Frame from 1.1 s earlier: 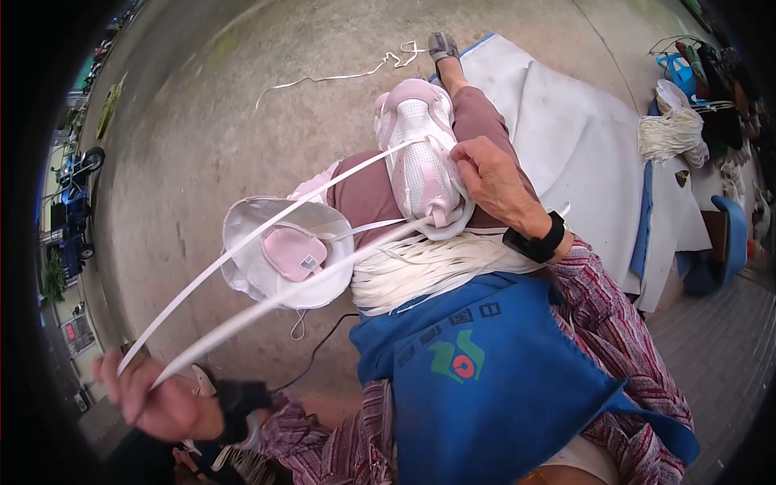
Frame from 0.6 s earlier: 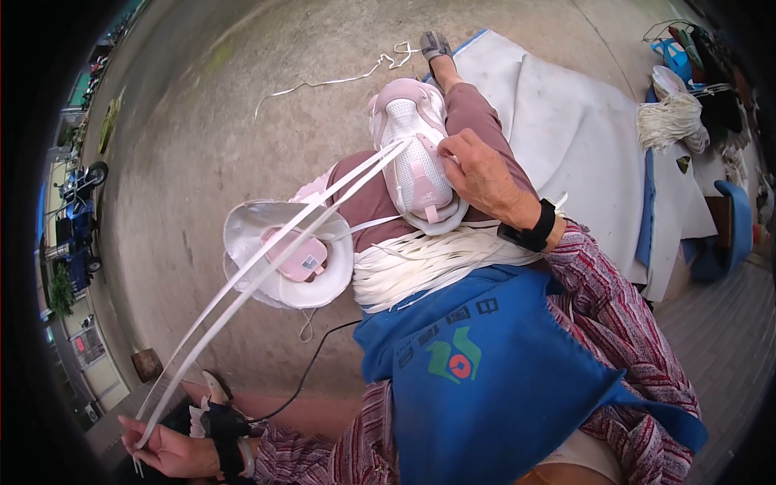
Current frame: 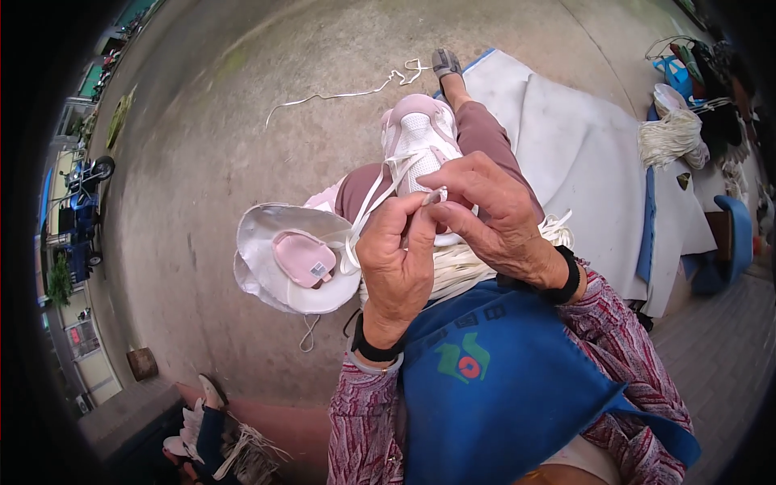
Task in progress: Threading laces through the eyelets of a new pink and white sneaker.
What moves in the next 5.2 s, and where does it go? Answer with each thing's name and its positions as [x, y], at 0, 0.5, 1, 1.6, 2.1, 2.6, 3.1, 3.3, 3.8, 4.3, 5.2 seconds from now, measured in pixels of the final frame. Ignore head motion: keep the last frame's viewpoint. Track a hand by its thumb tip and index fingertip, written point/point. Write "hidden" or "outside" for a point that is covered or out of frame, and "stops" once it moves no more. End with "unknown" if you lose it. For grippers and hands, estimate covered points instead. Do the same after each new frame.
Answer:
pink and white sneaker upper: [420, 148] [420, 148] [420, 148] [420, 148] [420, 148] [426, 166] stops
flat white shoelace: [370, 209] [371, 209] [377, 209] [388, 195] [393, 174] [422, 154] [425, 158] [429, 163] [431, 163] [431, 165] [437, 175]
left hand: [427, 208]/[430, 199] [437, 215]/[450, 207] [448, 222]/[456, 208] [351, 244]/[355, 239] [181, 335]/[185, 323] [395, 160]/[391, 158] [404, 169]/[397, 175] [407, 175]/[403, 181] [409, 166]/[408, 172] [414, 173]/[411, 175] [403, 185]/[398, 191]
right hand: [436, 212]/[427, 178] [447, 211]/[434, 206] [460, 194]/[440, 208] [578, 119]/[555, 122] [689, 102]/[692, 86] [451, 157]/[450, 149] [461, 147]/[461, 144] [459, 165]/[463, 171] [462, 158]/[467, 164] [451, 177]/[459, 181] [487, 168]/[493, 173]

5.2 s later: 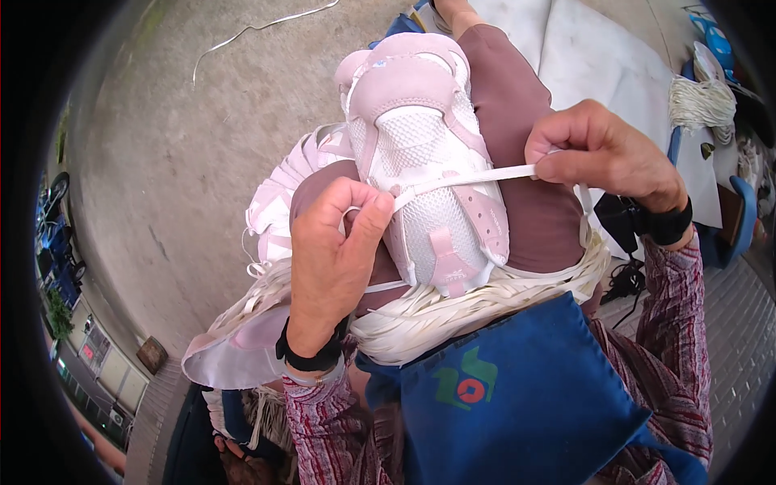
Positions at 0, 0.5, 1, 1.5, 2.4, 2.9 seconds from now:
pink and white sneaker upper: [427, 164] [420, 160] [425, 161] [424, 161] [437, 156] [443, 120]
flat white shoelace: [449, 182] [413, 184] [401, 173] [410, 165] [428, 154] [358, 202]
left hand: [387, 200]/[380, 204] [363, 189]/[351, 178] [381, 227]/[381, 222] [360, 187]/[369, 191] [389, 165]/[383, 167] [439, 155]/[412, 131]
right hand: [540, 175]/[548, 184] [481, 185]/[466, 165] [495, 176]/[486, 164] [482, 153]/[477, 145] [473, 145]/[478, 145] [506, 165]/[493, 114]

